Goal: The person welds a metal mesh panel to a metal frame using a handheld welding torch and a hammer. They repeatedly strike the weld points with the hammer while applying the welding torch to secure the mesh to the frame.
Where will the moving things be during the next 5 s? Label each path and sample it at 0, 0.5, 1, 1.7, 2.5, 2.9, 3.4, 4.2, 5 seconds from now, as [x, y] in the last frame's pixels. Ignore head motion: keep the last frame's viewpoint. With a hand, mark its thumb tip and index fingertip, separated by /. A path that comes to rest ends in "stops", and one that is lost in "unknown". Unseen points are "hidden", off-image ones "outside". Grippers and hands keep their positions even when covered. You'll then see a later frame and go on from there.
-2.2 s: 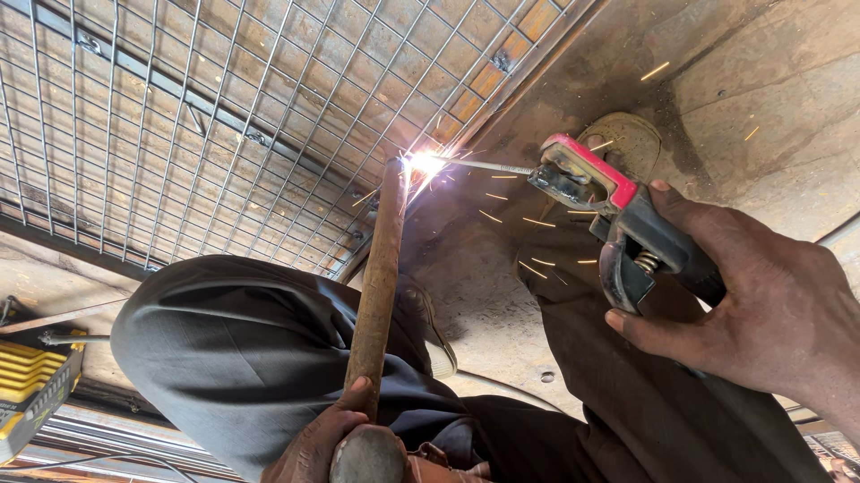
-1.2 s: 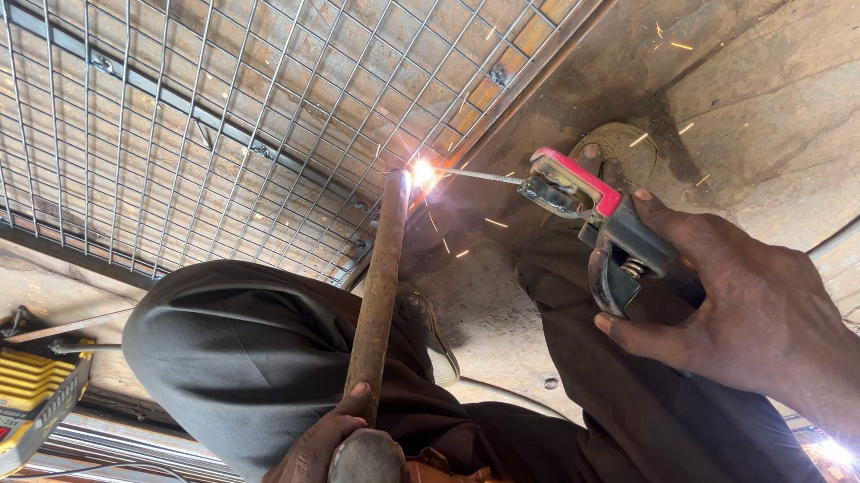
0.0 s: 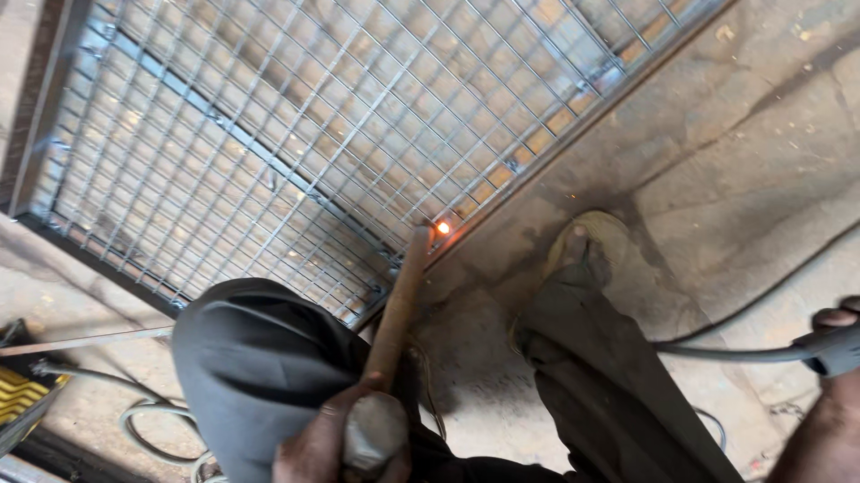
hammer with wooden handle: [388, 356] [385, 347] [351, 265] [72, 77] outside outside outside outside outside
black and red welding torch (electrode holder): [833, 349] outside [844, 277] hidden outside outside outside outside outside
left hand: [397, 434]/[370, 381] [381, 413]/[362, 366] [363, 350]/[330, 285] [105, 110]/[62, 66] outside outside [10, 22]/outside outside outside
right hand: outside outside [763, 335]/outside unknown

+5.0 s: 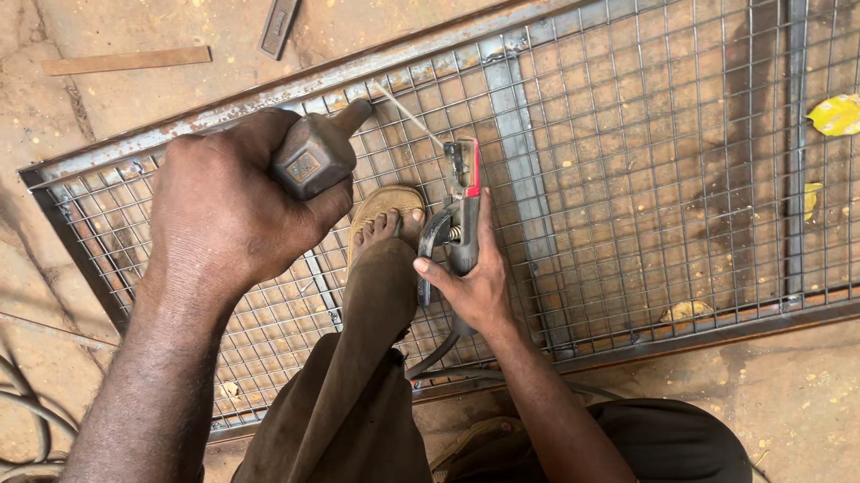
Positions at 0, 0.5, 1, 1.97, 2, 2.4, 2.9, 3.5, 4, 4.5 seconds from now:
hammer with wooden handle: [320, 145] [320, 147] [330, 149] [334, 149] [334, 148] [332, 148] [331, 147] [310, 130] [380, 115] [431, 114]
black and red welding torch (electrode holder): [460, 231] [467, 239] [461, 239] [458, 239] [458, 239] [453, 237] [462, 234] [590, 245] [603, 236] [578, 228]
left hand: [338, 174]/[299, 140] [345, 174]/[302, 138] [357, 175]/[309, 143] [362, 184]/[315, 141] [363, 184]/[315, 139] [358, 179]/[314, 140] [354, 184]/[306, 144] [317, 165]/[279, 119] [385, 145]/[357, 91] [436, 152]/[412, 90]
right hand: [419, 265]/[489, 193] [456, 243]/[488, 199] [441, 251]/[487, 198] [426, 260]/[482, 202] [424, 261]/[481, 202] [418, 265]/[481, 199] [424, 259]/[487, 190] [570, 262]/[612, 194] [580, 255]/[626, 192] [551, 246]/[601, 181]

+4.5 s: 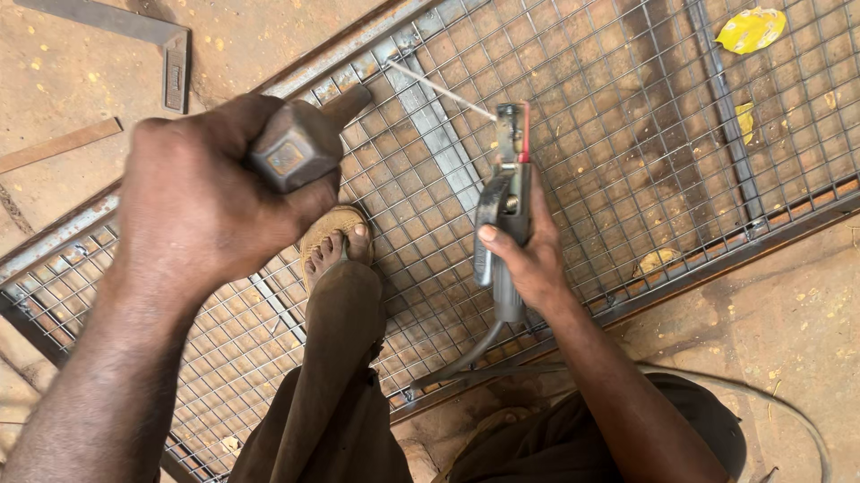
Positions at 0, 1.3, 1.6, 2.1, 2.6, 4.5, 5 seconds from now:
hammer with wooden handle: [306, 136] [327, 143] [332, 146] [331, 145] [335, 144] [440, 27] hidden
black and red welding torch (electrode holder): [507, 208] [472, 197] [472, 198] [471, 198] [465, 194] [673, 277] [545, 213]
left hand: [323, 171]/[280, 117] [356, 181]/[303, 135] [356, 184]/[307, 143] [357, 187]/[310, 132] [363, 188]/[314, 137] [474, 59]/[426, 12] unknown
right hand: [481, 233]/[521, 156] [449, 207]/[484, 148] [448, 210]/[484, 149] [448, 213]/[488, 152] [429, 220]/[485, 144] [659, 310]/[667, 230] [514, 257]/[575, 172]

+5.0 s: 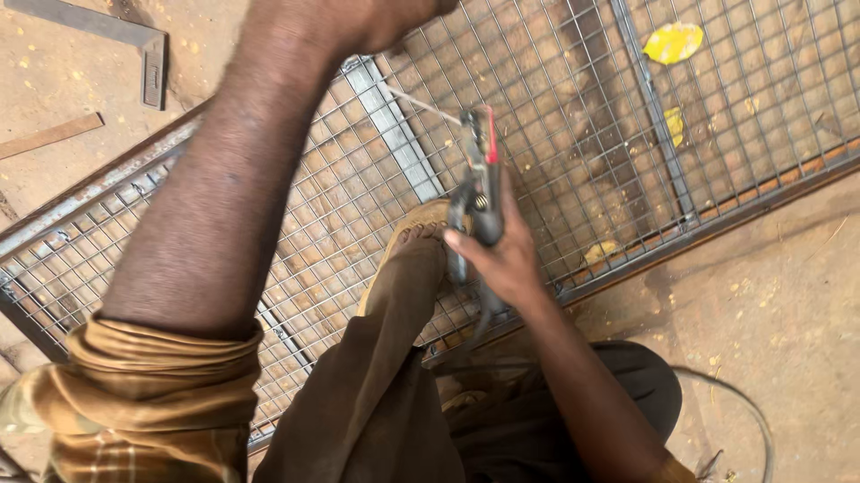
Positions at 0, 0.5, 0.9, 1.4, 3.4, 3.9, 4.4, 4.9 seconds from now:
hammer with wooden handle: hidden hidden hidden hidden [408, 46] [391, 68] [443, 135] [460, 141]
black and red welding torch (electrode holder): [478, 199] [460, 184] [469, 189] [469, 191] [529, 277] [529, 292] [513, 294] [516, 290]
right hand: [450, 238]/[505, 163] [430, 206]/[485, 143] [461, 181]/[475, 151] [459, 189]/[483, 154] [508, 295]/[547, 240] [507, 318]/[542, 258] [491, 316]/[532, 260] [492, 310]/[534, 256]

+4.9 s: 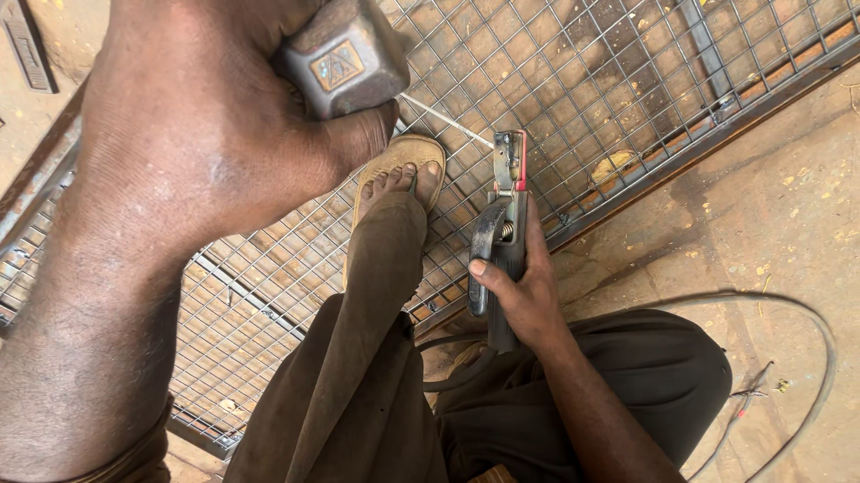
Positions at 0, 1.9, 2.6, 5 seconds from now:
hammer with wooden handle: [347, 60] hidden outside hidden
black and red welding torch (electrode holder): [503, 237] [488, 216] [475, 216] [685, 216]
right hand: [473, 267]/[522, 192] [488, 210]/[481, 201] [453, 234]/[486, 171] [684, 234]/[669, 196]

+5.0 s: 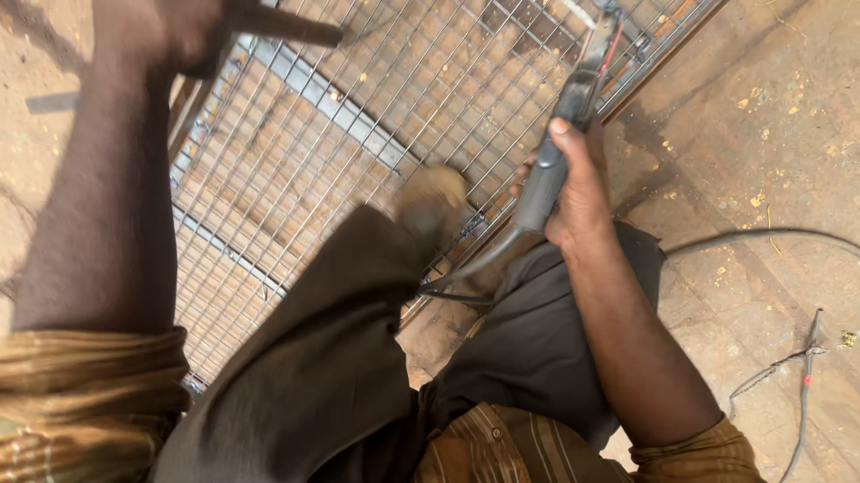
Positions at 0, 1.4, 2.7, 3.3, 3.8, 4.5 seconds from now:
hammer with wooden handle: hidden [328, 148] [340, 184] stops
black and red welding torch (electrode holder): [568, 118] [485, 225] [462, 228] [469, 231] stops
right hand: [559, 126]/[562, 110] [460, 266]/[508, 208] [436, 268]/[490, 214] [443, 264]/[493, 217] [441, 261]/[481, 207] [441, 270]/[489, 222]

